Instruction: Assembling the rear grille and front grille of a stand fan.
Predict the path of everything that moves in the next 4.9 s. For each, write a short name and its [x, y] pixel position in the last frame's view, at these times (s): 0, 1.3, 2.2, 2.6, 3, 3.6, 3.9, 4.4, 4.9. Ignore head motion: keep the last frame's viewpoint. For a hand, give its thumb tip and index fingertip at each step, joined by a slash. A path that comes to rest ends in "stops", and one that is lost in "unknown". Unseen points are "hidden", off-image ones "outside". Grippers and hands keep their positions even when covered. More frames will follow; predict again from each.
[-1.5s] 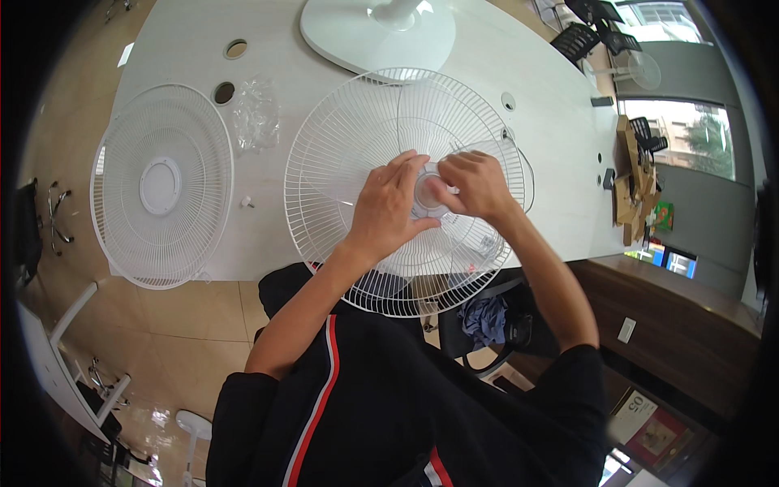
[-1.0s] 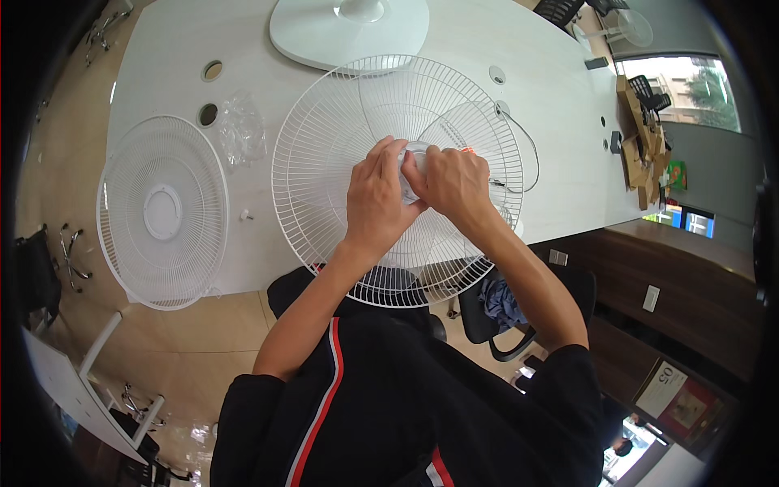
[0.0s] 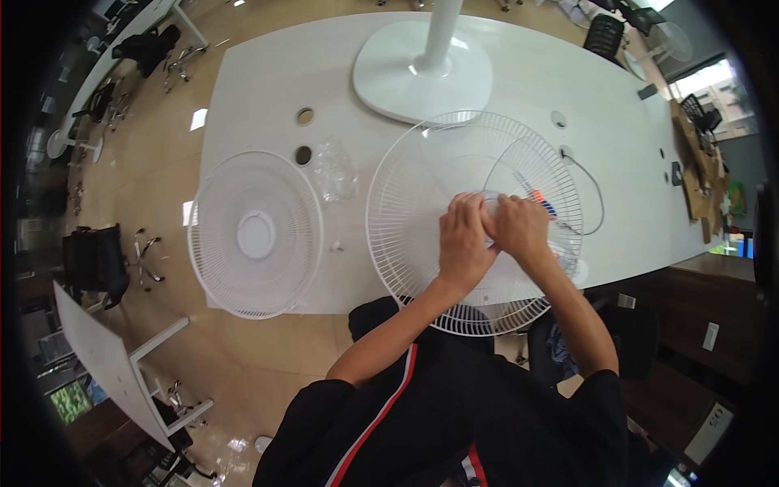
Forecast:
white blade lock cap: [491, 213] [466, 212] [480, 213] [487, 214] stops
left hand: [499, 234]/[483, 195] [491, 240]/[470, 192] [487, 251]/[467, 197] [473, 249]/[485, 210] [464, 247]/[485, 218] [479, 220]/[464, 207] [482, 217]/[461, 211] [284, 307]/[300, 313] [296, 282]/[284, 279]
right hand: [482, 206]/[503, 215] [470, 205]/[489, 215] [464, 223]/[485, 218] [555, 214]/[564, 213] [547, 266]/[549, 258] [515, 269]/[529, 234] [502, 262]/[510, 240] [509, 261]/[523, 231] [509, 261]/[522, 231]

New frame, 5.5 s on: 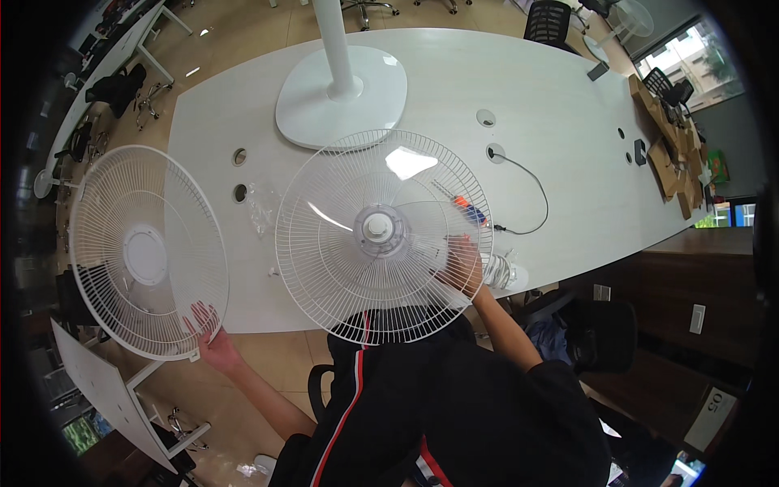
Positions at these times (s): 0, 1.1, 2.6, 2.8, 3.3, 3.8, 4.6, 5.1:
white Toshiba front grille: [146, 254] [196, 160] [437, 234] [422, 242] [369, 238] [364, 237] stops
left hand: [205, 334]/[185, 315] [106, 303]/[94, 285] [441, 341]/[455, 291] [434, 327]/[427, 276] [277, 217]/[282, 220] [282, 214]/[286, 208] [278, 211]/[286, 207] [278, 205]/[284, 205]
right hand: [431, 270]/[445, 239] [425, 270]/[438, 238] [431, 269]/[437, 244] [428, 272]/[437, 244] [444, 278]/[457, 247] [485, 235]/[498, 224] stops

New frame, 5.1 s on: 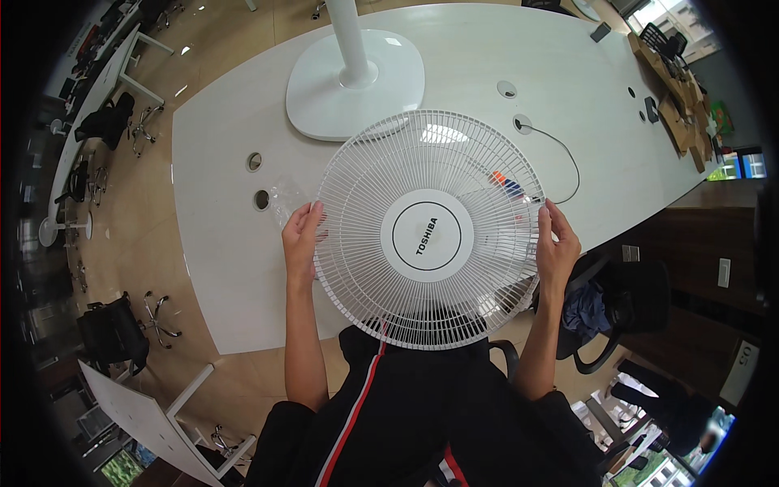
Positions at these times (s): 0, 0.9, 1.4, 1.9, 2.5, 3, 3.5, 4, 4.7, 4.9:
left hand: [314, 205]/[320, 203] [313, 200]/[316, 201] [316, 197]/[313, 196] [316, 186]/[326, 195] [317, 179]/[326, 189] [317, 177]/[327, 189] [317, 175]/[326, 191] [316, 174]/[329, 190] [320, 199]/[320, 186] [319, 197]/[321, 191]
right hand: [544, 209]/[548, 202] [543, 213]/[549, 203] [534, 233]/[544, 228] [543, 217]/[546, 217] [550, 220]/[546, 214] [538, 221]/[545, 211] [542, 214]/[550, 209] [544, 213]/[552, 207] [538, 249]/[546, 230] [538, 248]/[544, 233]

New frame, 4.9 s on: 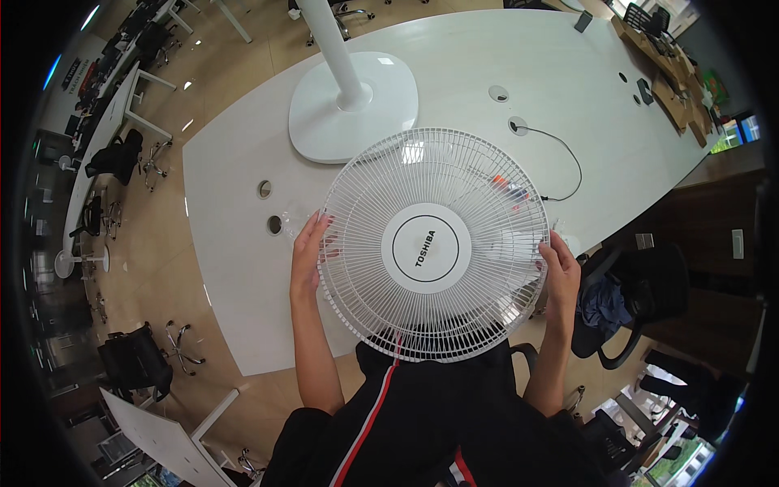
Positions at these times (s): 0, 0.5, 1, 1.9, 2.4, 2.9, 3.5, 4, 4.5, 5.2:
left hand: [325, 217]/[327, 212] [319, 212]/[323, 208] [319, 209]/[330, 205] [328, 198]/[341, 206] [332, 178]/[341, 194] [329, 196]/[334, 198] [328, 195]/[336, 202] [327, 193]/[337, 201] stops
right hand: [541, 245]/[547, 230] [549, 245]/[548, 234] [545, 244]/[544, 237] [552, 226]/[547, 226] [551, 225]/[526, 224] [547, 253]/[541, 245] [532, 255]/[547, 244] [539, 265]/[549, 258] [545, 266]/[545, 264] [544, 259]/[543, 262]

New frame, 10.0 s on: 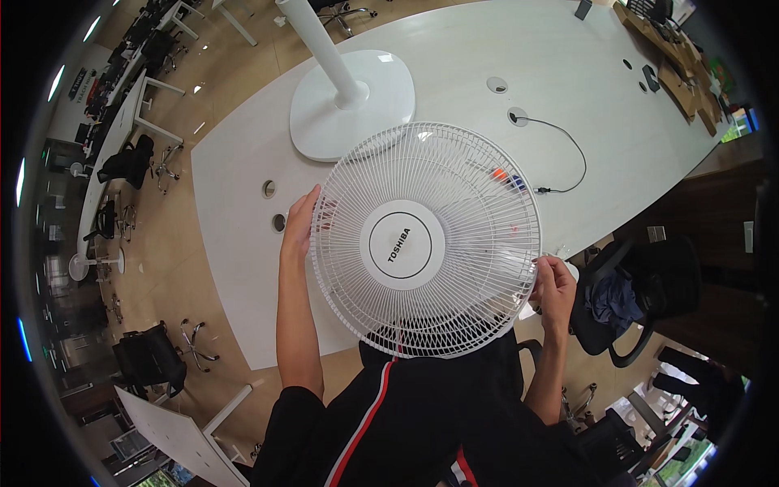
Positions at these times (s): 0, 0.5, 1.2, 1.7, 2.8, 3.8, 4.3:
white Toshiba front grille: [408, 243] [410, 242] [410, 239] [409, 236] [415, 244] [421, 243] [427, 236]
left hand: [318, 186]/[329, 195] [315, 187]/[327, 200] [309, 192]/[327, 199] [337, 166]/[333, 160] [335, 168]/[349, 184] [314, 198]/[323, 202] [324, 192]/[333, 193]
right hand: [540, 260]/[533, 261] [545, 257]/[541, 256] [535, 238]/[532, 228] [532, 223]/[522, 222] [539, 219]/[529, 225] [543, 205]/[519, 217] [544, 196]/[519, 211]

